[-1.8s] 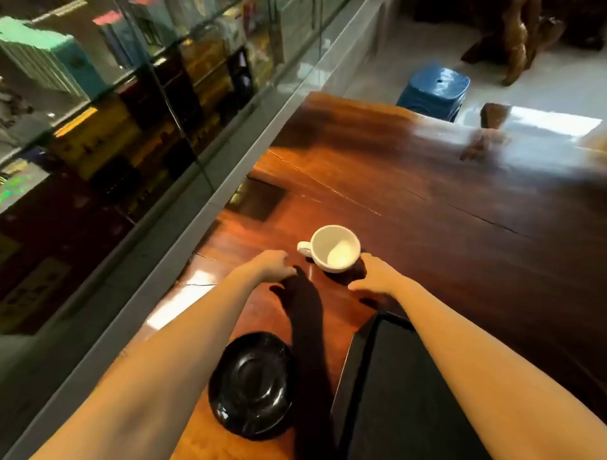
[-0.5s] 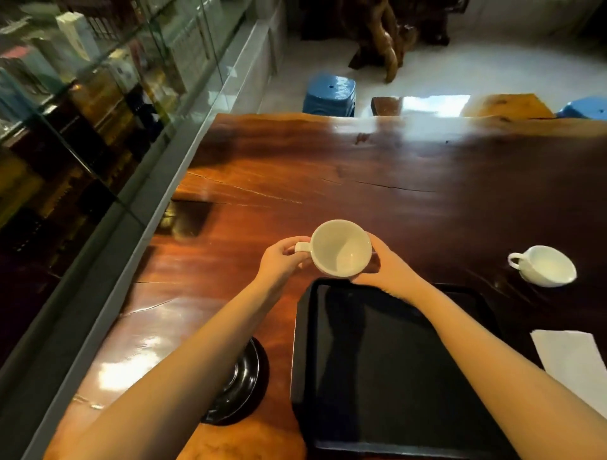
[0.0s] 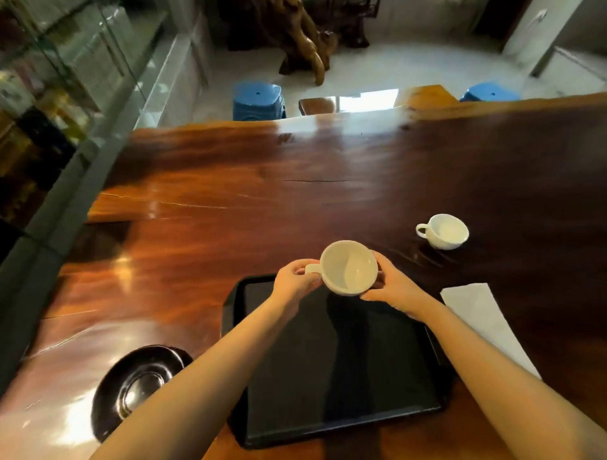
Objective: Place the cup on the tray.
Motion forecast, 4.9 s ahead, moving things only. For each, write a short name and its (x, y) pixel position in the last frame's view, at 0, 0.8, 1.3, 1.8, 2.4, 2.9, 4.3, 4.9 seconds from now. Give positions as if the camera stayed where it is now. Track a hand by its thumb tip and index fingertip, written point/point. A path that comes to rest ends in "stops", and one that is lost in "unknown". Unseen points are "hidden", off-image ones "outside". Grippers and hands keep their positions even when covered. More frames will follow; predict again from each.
larger white cup: (348, 267) (376, 279) stops
smaller white cup: (446, 231) (446, 231) (446, 231) (446, 231) (440, 226) (384, 209) (283, 300) (278, 298)
left hand: (321, 278)/(321, 265) (358, 293)/(355, 285) (352, 259)/(361, 248) (418, 238)/(407, 221) (419, 230)/(421, 222) (371, 217)/(362, 210) (250, 326)/(248, 304) (238, 329)/(245, 321)
right hand: (359, 299)/(360, 253) (391, 301)/(385, 261) (433, 280)/(423, 265) (451, 253)/(458, 231) (439, 243)/(448, 216) (390, 230)/(392, 192) (310, 322)/(310, 287) (313, 326)/(310, 315)

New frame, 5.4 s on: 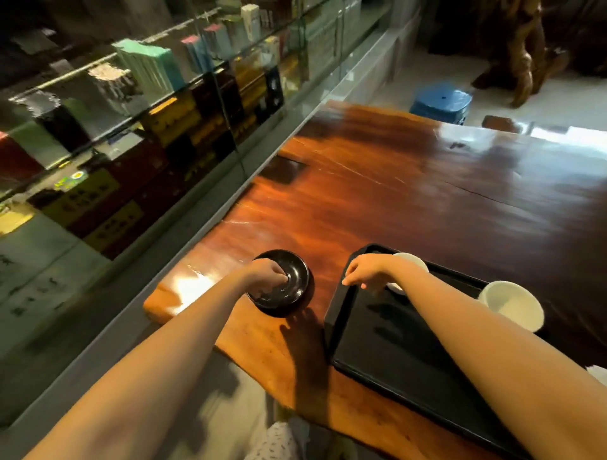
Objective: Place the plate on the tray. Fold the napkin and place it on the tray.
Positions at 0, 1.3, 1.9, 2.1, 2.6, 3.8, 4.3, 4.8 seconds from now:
glossy black plate: (280, 281) (303, 274) (411, 281) (460, 318) (493, 399) (498, 396) stops
white paper napkin: (598, 376) (598, 376) (598, 376) (598, 376) (598, 376) (598, 376) (598, 376) outside
left hand: (286, 279)/(287, 283) (272, 261)/(279, 255) (379, 262)/(385, 255) (427, 296)/(431, 288) (462, 375)/(467, 365) (534, 367)/(521, 363) outside outside
right hand: (343, 282)/(352, 284) (327, 263)/(323, 252) (454, 285)/(450, 267) (517, 326)/(514, 310) (557, 420)/(544, 397) (606, 419)/outside outside outside

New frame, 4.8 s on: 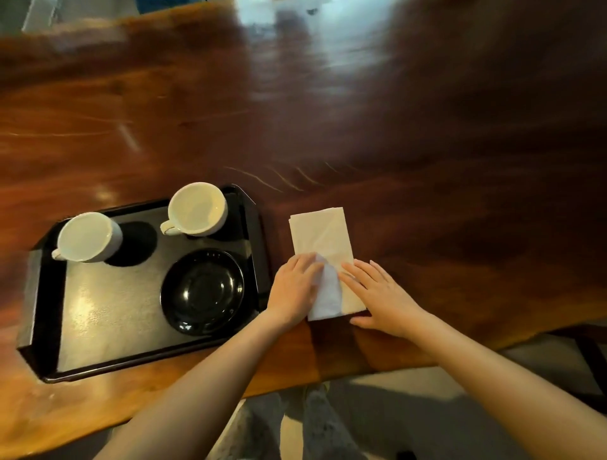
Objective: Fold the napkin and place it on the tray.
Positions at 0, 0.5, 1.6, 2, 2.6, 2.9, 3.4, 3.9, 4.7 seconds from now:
white paper napkin: (327, 263) (324, 256) (318, 241) (322, 240) (327, 239) (328, 238) (333, 225) (329, 249) (333, 246)
left hand: (315, 279)/(323, 263) (317, 297)/(323, 275) (308, 228)/(299, 208) (309, 226)/(301, 210) (340, 256)/(318, 220) (342, 253)/(327, 215) (326, 231)/(345, 215) (318, 225)/(325, 230) (325, 214)/(327, 214)
right hand: (348, 313)/(339, 270) (344, 280)/(339, 282) (317, 232)/(315, 207) (322, 247)/(324, 206) (345, 266)/(324, 207) (348, 259)/(331, 212) (348, 236)/(338, 213) (337, 218)/(349, 228) (352, 212)/(343, 224)

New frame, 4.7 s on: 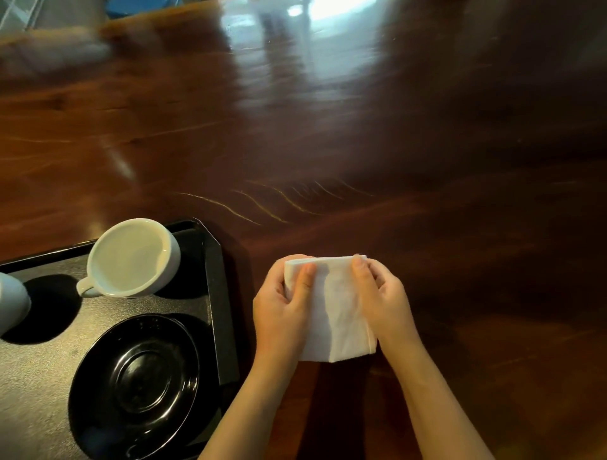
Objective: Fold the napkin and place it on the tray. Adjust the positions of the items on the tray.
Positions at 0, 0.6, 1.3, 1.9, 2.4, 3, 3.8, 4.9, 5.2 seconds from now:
white paper napkin: (330, 308) (335, 317) (236, 319) outside outside outside outside outside outside
left hand: (315, 263)/(320, 261) (285, 281)/(324, 282) (192, 264)/(189, 255) outside outside outside outside outside outside
right hand: (356, 254)/(343, 270) (372, 245)/(352, 274) (290, 210)/(250, 238) outside outside (18, 364)/(57, 345) outside/(41, 283) outside/(0, 362) outside/(22, 352)

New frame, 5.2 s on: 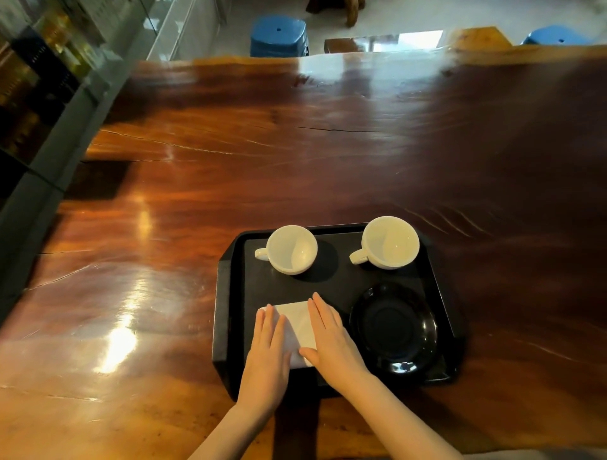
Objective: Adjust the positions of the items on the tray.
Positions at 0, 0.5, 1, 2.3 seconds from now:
left hand: (284, 343)/(277, 305) (359, 332)/(349, 307) (343, 325)/(340, 300) (336, 299)/(324, 267)
right hand: (298, 344)/(310, 293) (423, 314)/(426, 296) (430, 319)/(426, 302) (383, 304)/(418, 261)

